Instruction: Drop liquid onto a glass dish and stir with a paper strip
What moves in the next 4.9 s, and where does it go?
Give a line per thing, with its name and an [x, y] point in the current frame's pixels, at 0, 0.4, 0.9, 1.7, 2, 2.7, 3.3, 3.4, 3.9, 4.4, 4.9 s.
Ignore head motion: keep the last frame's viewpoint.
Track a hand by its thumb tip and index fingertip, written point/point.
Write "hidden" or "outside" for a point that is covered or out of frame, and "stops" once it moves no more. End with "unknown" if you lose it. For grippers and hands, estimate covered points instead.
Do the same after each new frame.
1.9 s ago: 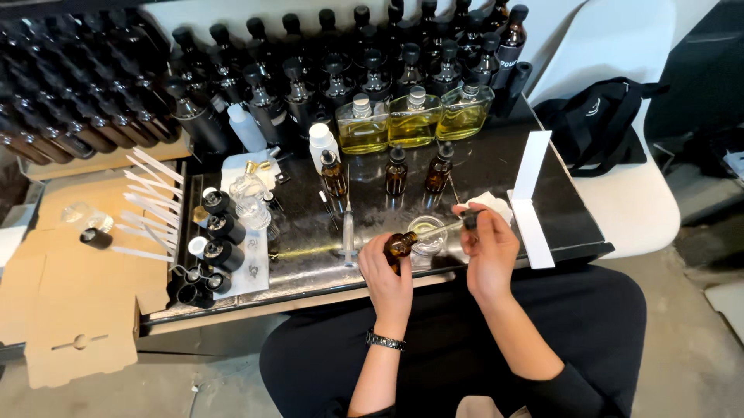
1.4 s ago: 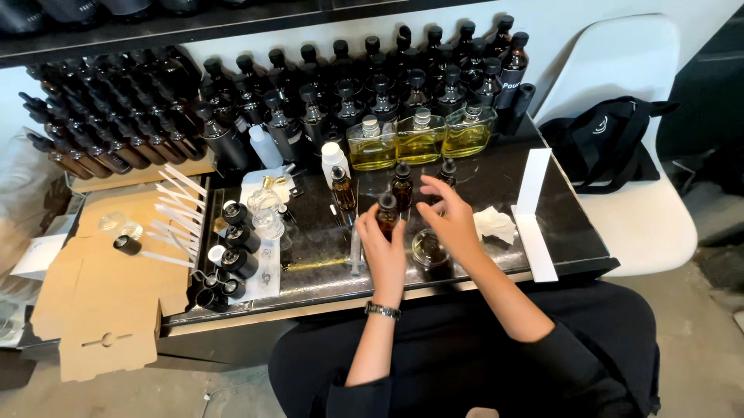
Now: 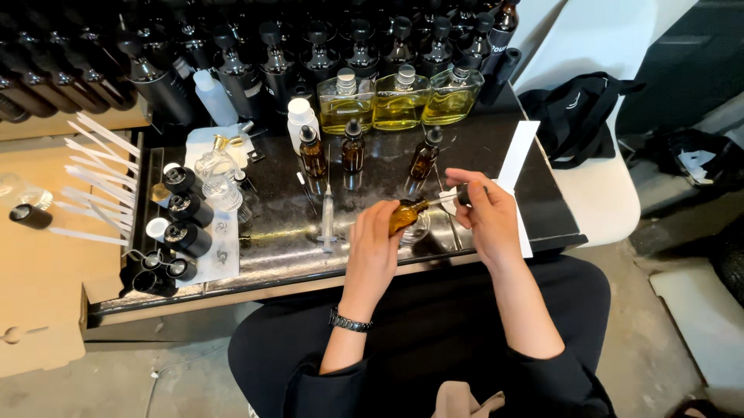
amber glass bottle: [402, 216] [376, 210] [364, 211] [369, 211] [383, 214] [392, 168] [396, 154] stops
black-capped glass dropper: [463, 195] [479, 197] [468, 205] [470, 206] [477, 194] [396, 148] [399, 131] stops
white paper strip booklet: [510, 182] [510, 182] [510, 182] [510, 182] [510, 182] [505, 191] [550, 173] [545, 179] [423, 220] [411, 238] [439, 253]
left hand: [400, 232]/[396, 203] [379, 225]/[364, 195] [375, 216]/[350, 195] [379, 218]/[358, 196] [384, 224]/[377, 201] [408, 181]/[386, 151] [420, 188]/[394, 157] [467, 210]/[443, 173] [409, 231]/[431, 223] [406, 242]/[425, 214] [439, 252]/[431, 239]
right hand: [472, 176]/[450, 172] [504, 185]/[475, 180] [489, 192]/[462, 193] [490, 194]/[465, 194] [503, 179]/[471, 178] [496, 234]/[532, 202] [556, 221]/[576, 204] [565, 236]/[578, 215] [489, 266]/[498, 247] [474, 236]/[475, 237] [472, 245]/[469, 245]

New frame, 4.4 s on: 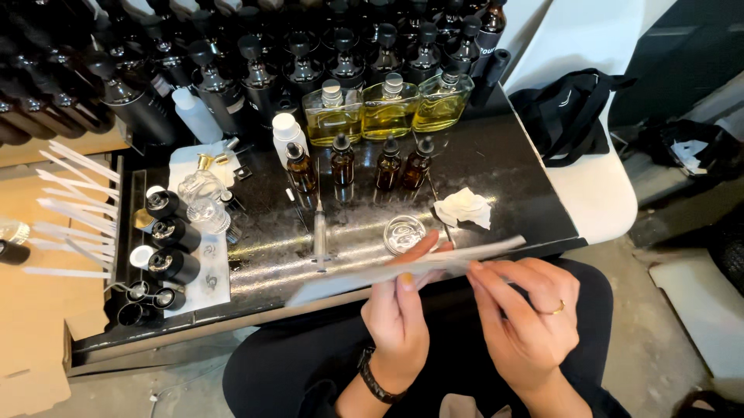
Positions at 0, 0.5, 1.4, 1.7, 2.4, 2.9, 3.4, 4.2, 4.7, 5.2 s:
white paper strip booklet: [409, 268] [442, 278] [375, 278] [370, 287] [492, 203] [493, 177] [484, 178] stops
thin white paper strip: hidden hidden hidden [429, 342] [607, 276] [553, 295] [572, 256] [519, 215] [463, 255] [454, 251]
round clear glass dish: [405, 235] [405, 235] [405, 235] [405, 235] [405, 235] [405, 235] [405, 235] [403, 235] [402, 246] [388, 252]
left hand: [404, 277]/[423, 243] [440, 278]/[430, 264] [364, 282]/[356, 270] [360, 290]/[352, 272] [495, 192]/[486, 178] [492, 176]/[486, 167] [424, 190]/[422, 174] [419, 257]/[384, 223] [427, 270]/[387, 232] [412, 265]/[370, 240]
right hand: [476, 266]/[477, 269] [474, 273]/[471, 272] [472, 296]/[468, 283] [480, 312]/[476, 311] [594, 291]/[584, 291] [554, 311]/[550, 290] [568, 272]/[563, 251] [517, 231]/[518, 213] [463, 256]/[450, 246] [465, 259]/[451, 244]

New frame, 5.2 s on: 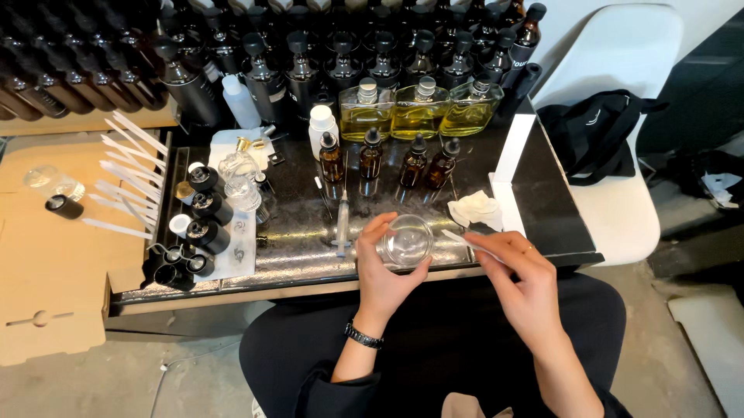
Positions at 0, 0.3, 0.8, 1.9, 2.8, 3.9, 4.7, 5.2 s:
thin white paper strip: [471, 245] [464, 261] [459, 256] [456, 252] [453, 245] [434, 237] [418, 262] [416, 254]
left hand: [428, 257]/[391, 228] [433, 258]/[394, 236] [433, 258]/[394, 237] [431, 256]/[393, 239] [431, 256]/[393, 239] [427, 253]/[395, 235] [425, 253]/[392, 240] [421, 254]/[382, 241]
right hand: [481, 254]/[468, 237] [468, 265]/[447, 252] [462, 260]/[440, 247] [457, 255]/[437, 241] [456, 247]/[436, 234] [454, 252]/[436, 241] [435, 274]/[407, 253] [433, 270]/[411, 245]

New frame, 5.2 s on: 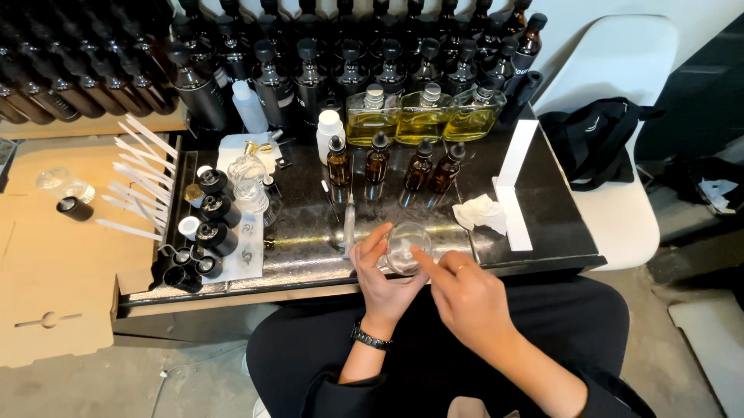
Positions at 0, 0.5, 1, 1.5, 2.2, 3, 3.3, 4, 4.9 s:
thin white paper strip: [421, 258] [422, 274] [430, 264] [444, 244] [437, 262] [443, 235] [412, 249] [406, 245] [475, 301]
round clear glass dish: [408, 248] [406, 248] [413, 250] [415, 251] [410, 248] [409, 246] [407, 245] [399, 243] [438, 322]
left hand: [426, 258]/[388, 245] [428, 255]/[387, 243] [426, 253]/[395, 244] [437, 264]/[398, 245] [430, 259]/[393, 241] [431, 260]/[392, 238] [428, 259]/[388, 238] [421, 252]/[380, 237] [398, 372]/[467, 266]
right hand: [437, 274]/[416, 249] [431, 286]/[406, 270] [442, 276]/[420, 263] [459, 251]/[431, 232] [454, 276]/[428, 260] [452, 251]/[433, 232] [434, 261]/[417, 250] [428, 263]/[410, 251] [517, 304]/[483, 294]

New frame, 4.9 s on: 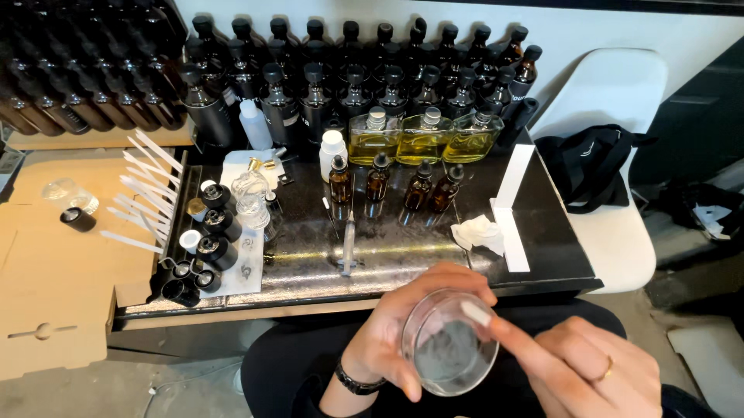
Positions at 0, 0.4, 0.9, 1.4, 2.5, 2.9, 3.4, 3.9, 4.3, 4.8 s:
thin white paper strip: [486, 319] [433, 326] [448, 320] [431, 328] [433, 351] [443, 332] [461, 314] [424, 303] [442, 308] [440, 267]
round clear glass dish: [450, 341] [424, 316] [412, 323] [443, 331] [425, 320] [415, 315] [410, 315] [419, 309] [414, 294] [433, 287]
left hand: [410, 393]/[477, 284] [382, 355]/[434, 260] [369, 367]/[424, 267] [413, 377]/[453, 278] [394, 362]/[438, 269] [382, 362]/[417, 261] [377, 359]/[412, 260] [394, 351]/[422, 254] [397, 338]/[411, 240] [416, 325]/[433, 239]
right hand: [529, 324]/[493, 313] [479, 345]/[443, 326] [509, 340]/[457, 315] [460, 358]/[439, 323] [474, 368]/[442, 349] [484, 343]/[451, 330] [506, 332]/[477, 316] [468, 332]/[437, 305] [475, 333]/[446, 308] [470, 311]/[450, 277]

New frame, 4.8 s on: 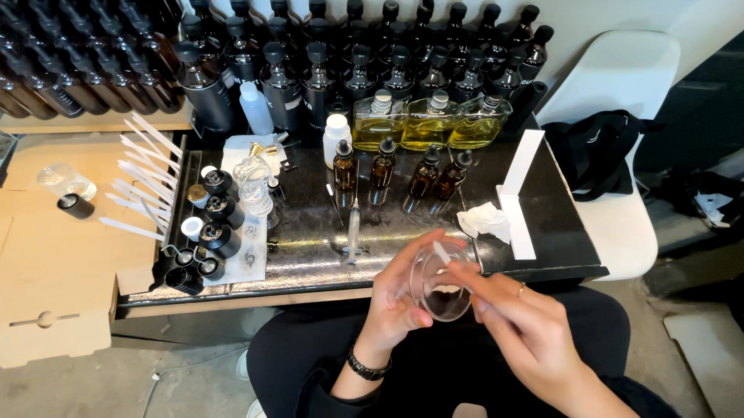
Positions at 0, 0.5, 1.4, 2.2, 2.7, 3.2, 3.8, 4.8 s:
thin white paper strip: [449, 260] [443, 292] [475, 263] [467, 263] [444, 298] [443, 287] [451, 279] [450, 273]
round clear glass dish: [443, 280] [441, 282] [467, 296] [445, 287] [428, 276] [451, 282] [435, 279] [456, 285]
left hand: [426, 318]/[442, 232] [432, 321]/[443, 233] [456, 330]/[469, 250] [437, 317]/[450, 240] [419, 305]/[433, 229] [440, 306]/[457, 237] [421, 307]/[440, 231] [447, 318]/[461, 242]
right hand: [479, 304]/[459, 271] [478, 331]/[454, 294] [504, 306]/[481, 273] [494, 307]/[476, 272] [472, 338]/[451, 303] [476, 325]/[451, 293] [479, 323]/[459, 287] [477, 309]/[460, 282]

